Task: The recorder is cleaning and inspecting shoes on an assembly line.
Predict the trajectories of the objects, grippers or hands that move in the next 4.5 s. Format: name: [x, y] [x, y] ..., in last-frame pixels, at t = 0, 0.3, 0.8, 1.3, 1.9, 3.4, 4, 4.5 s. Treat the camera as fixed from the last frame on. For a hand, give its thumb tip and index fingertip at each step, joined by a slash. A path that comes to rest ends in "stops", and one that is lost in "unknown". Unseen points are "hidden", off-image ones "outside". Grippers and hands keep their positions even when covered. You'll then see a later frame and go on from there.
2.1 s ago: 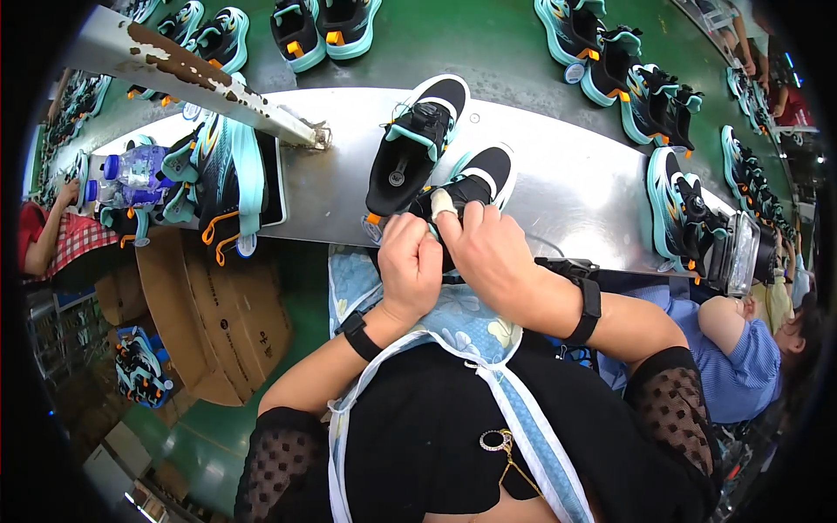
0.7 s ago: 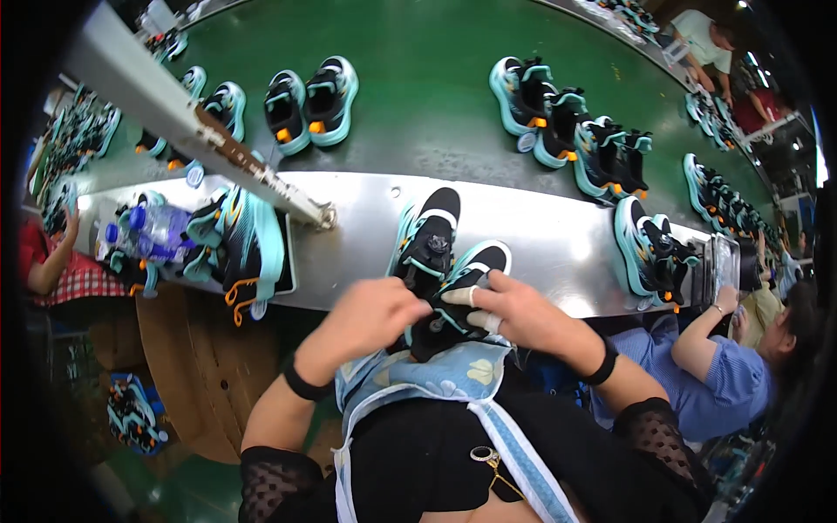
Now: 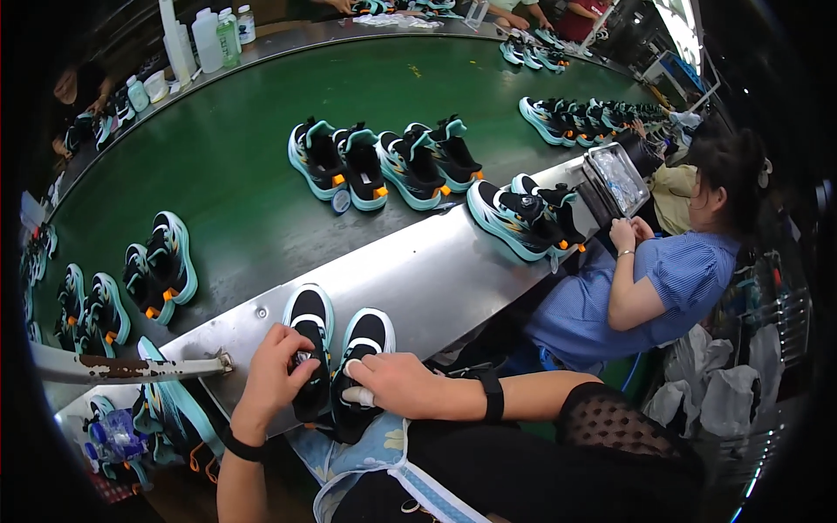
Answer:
black and turquoise sneaker: [309, 343] [313, 343] [312, 348] [289, 347] [294, 346] stops
black and turquoise sneaker: [361, 366] [364, 366] [362, 371] [352, 358] [353, 356] [358, 343] stops
left hand: [314, 372]/[310, 358] [314, 367]/[315, 348] [318, 372]/[314, 358] [299, 344]/[285, 337] [299, 346]/[293, 334] [359, 364]/[373, 373] [372, 374]/[384, 376] [369, 372]/[384, 380]
right hand: [357, 396]/[351, 378] [364, 399]/[354, 381] [356, 403]/[350, 378] [394, 389]/[362, 356] [372, 372]/[355, 348] [379, 357]/[347, 343] [358, 364]/[357, 339] [371, 366]/[348, 350]

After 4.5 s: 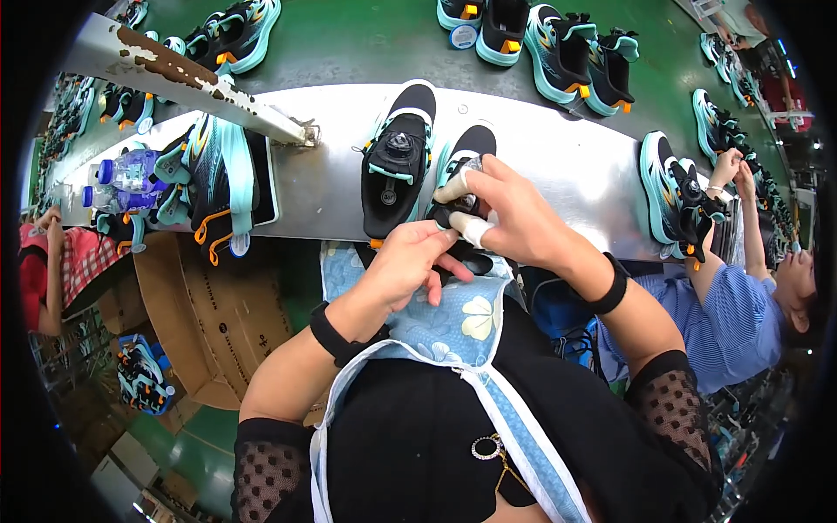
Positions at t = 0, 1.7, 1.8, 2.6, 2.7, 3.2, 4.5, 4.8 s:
black and turquoise sneaker: [398, 157] [406, 164] [407, 166] [405, 169] [399, 172] [394, 179] [302, 9] [302, 9]
black and turquoise sneaker: [460, 186] [467, 188] [467, 188] [466, 194] [463, 198] [457, 200] [356, 1] [356, 1]
black and turquoise sneaker: [502, 31] [502, 31] [502, 31] [502, 31] [502, 31] [502, 31] [502, 31] [472, 179]
left hand: [455, 230]/[461, 248] [427, 205]/[445, 156] [432, 204]/[445, 155] [423, 207]/[426, 177] [407, 211]/[426, 192] [400, 196]/[409, 179] [421, 160]/[430, 168] [476, 238]/[474, 239]
right hand: [464, 224]/[451, 192] [415, 119]/[400, 91] [417, 119]/[402, 91] [414, 117]/[397, 96] [405, 121]/[389, 100] [399, 120]/[379, 101] [480, 278]/[455, 220] [514, 201]/[469, 150]

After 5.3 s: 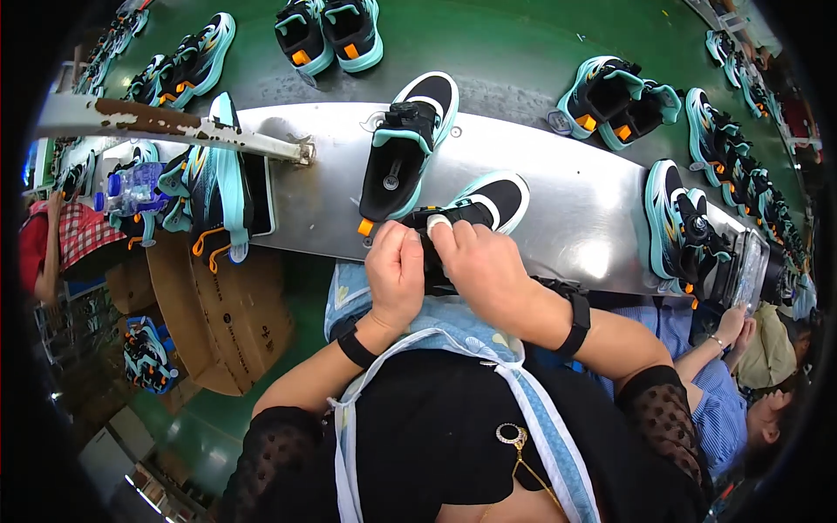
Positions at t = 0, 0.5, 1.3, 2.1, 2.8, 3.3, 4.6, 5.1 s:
black and turquoise sneaker: [408, 146] [408, 146] [407, 174] [388, 198] [416, 206] [428, 216] [436, 218] [429, 210]
black and turquoise sneaker: [471, 216] [465, 230] [468, 234] [468, 262] [483, 255] [490, 260] [493, 264] [500, 259]
left hand: [410, 231]/[407, 246] [426, 240]/[417, 260] [387, 193]/[384, 174] [415, 225]/[412, 214] [430, 222]/[430, 214] [429, 226]/[443, 204] [441, 213]/[452, 188] [476, 279]/[484, 291]
right hand: [450, 254]/[442, 232] [468, 285]/[451, 231] [447, 199]/[424, 156] [459, 222]/[450, 196] [495, 285]/[491, 249] [496, 273]/[508, 247] [488, 270]/[501, 246] [498, 273]/[500, 246]

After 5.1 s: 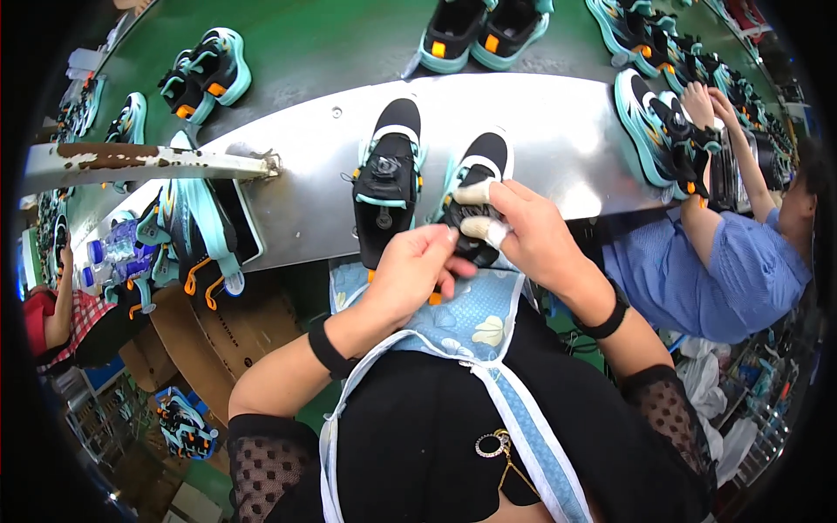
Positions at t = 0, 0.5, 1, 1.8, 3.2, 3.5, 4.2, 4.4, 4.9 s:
black and turquoise sneaker: [387, 177] [387, 197] [383, 199] [378, 206] [372, 205] [367, 204] [374, 198] [373, 198] [383, 196]
black and turquoise sneaker: [471, 203] [449, 200] [449, 200] [449, 200] [449, 200] [449, 200] [449, 200] [449, 200] [458, 204]
left hand: [454, 231]/[469, 244] [406, 211]/[415, 180] [406, 238]/[412, 188] [400, 237]/[407, 189] [368, 234]/[390, 242] [370, 239]/[395, 249] [380, 239]/[401, 241] [381, 240]/[402, 242] [441, 312]/[441, 259]
right hand: [475, 219]/[469, 191] [405, 160]/[393, 125] [414, 162]/[394, 132] [422, 170]/[389, 134] [381, 235]/[372, 210] [389, 235]/[365, 195] [404, 218]/[418, 190] [403, 230]/[382, 187] [508, 187]/[501, 158]

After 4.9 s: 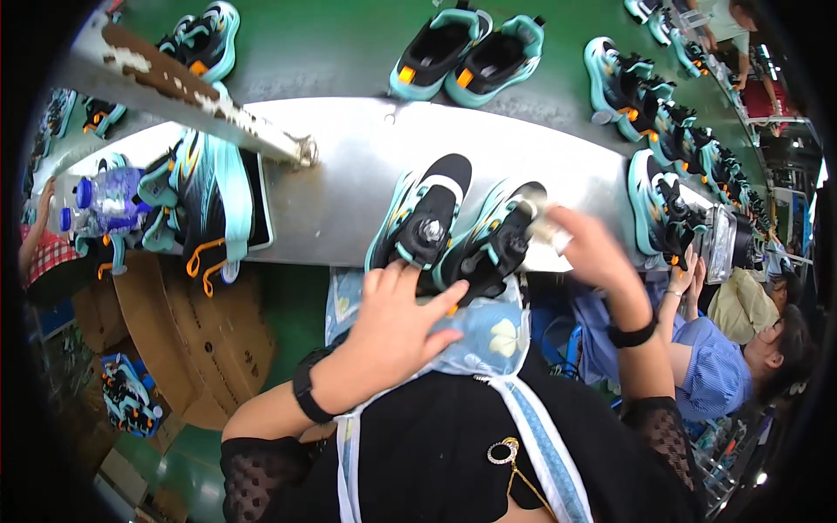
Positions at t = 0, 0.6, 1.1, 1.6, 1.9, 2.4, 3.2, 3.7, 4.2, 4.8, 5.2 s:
black and turquoise sneaker: [421, 220] [316, 31] [344, 7] stops
black and turquoise sneaker: [490, 242] [406, 24] outside stops
black and turquoise sneaker: [438, 52] [494, 49] [436, 195] [436, 195] [436, 195] [425, 198] [432, 223] [449, 208] [477, 211] [479, 218] [464, 224]
black and turquoise sneaker: [497, 60] [546, 50] [514, 201] [503, 200] [516, 213] [515, 225] [514, 241] [529, 240] [535, 244] stops
left hand: [454, 337]/[464, 289] [387, 110]/[365, 97] [434, 143]/[434, 138] [466, 264]/[480, 248] [472, 241]/[477, 231] [380, 203]/[382, 193] [440, 232]/[440, 229] [444, 221]/[442, 198] [473, 233]/[486, 216] [479, 233]/[491, 220] [519, 252]/[520, 274]
right hand: [532, 234]/[529, 206] [497, 98]/[499, 78] [513, 315]/[477, 283] [506, 236]/[494, 201] [504, 239]/[504, 206] [435, 229]/[424, 204] [500, 255]/[509, 232] [511, 249]/[524, 233] [525, 243]/[549, 239] [533, 256]/[548, 229] [554, 244]/[547, 227]

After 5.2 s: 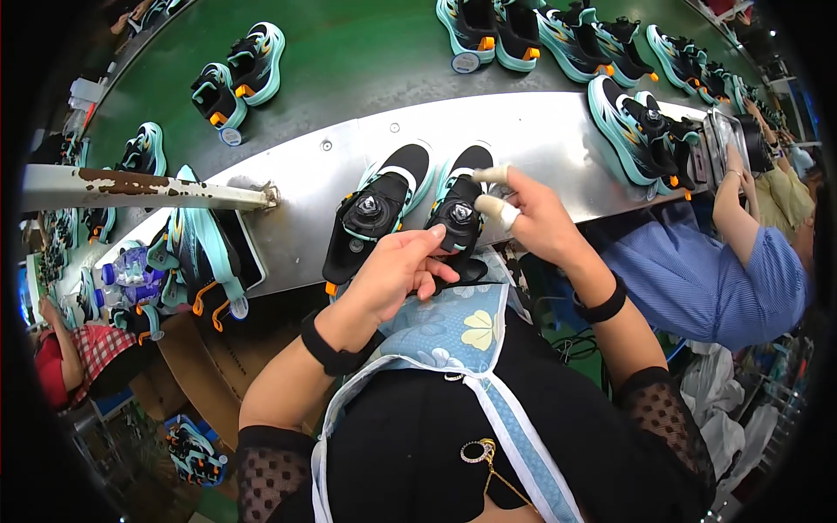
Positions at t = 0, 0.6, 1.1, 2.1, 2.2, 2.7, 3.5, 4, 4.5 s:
black and turquoise sneaker: [375, 216] [360, 198] [372, 223] [366, 218] [365, 222] [364, 221] [374, 201] [239, 68] [250, 58]
black and turquoise sneaker: [458, 212] [428, 218] [427, 206] [427, 206] [427, 206] [427, 206] [437, 196] [309, 55] [287, 41]
black and turquoise sneaker: [467, 26] [467, 26] [467, 26] [467, 26] [467, 26] [467, 26] [467, 26] [467, 26] [371, 172]
black and turquoise sneaker: [515, 34] [515, 34] [515, 34] [515, 34] [515, 34] [515, 34] [515, 34] [471, 28] [431, 160]
left hand: [436, 225]/[455, 246] [363, 207]/[348, 190] [383, 248]/[383, 219] [390, 254]/[376, 214] [383, 269]/[379, 233] [381, 268]/[393, 239] [440, 300]/[424, 265] [280, 78]/[294, 103] [359, 182]/[343, 147]
right hand: [482, 206]/[473, 190] [398, 160]/[390, 126] [364, 187]/[360, 146] [400, 190]/[375, 157] [397, 191]/[372, 159] [400, 190]/[371, 157] [437, 235]/[419, 201] [446, 70]/[437, 32] [429, 247]/[399, 213]

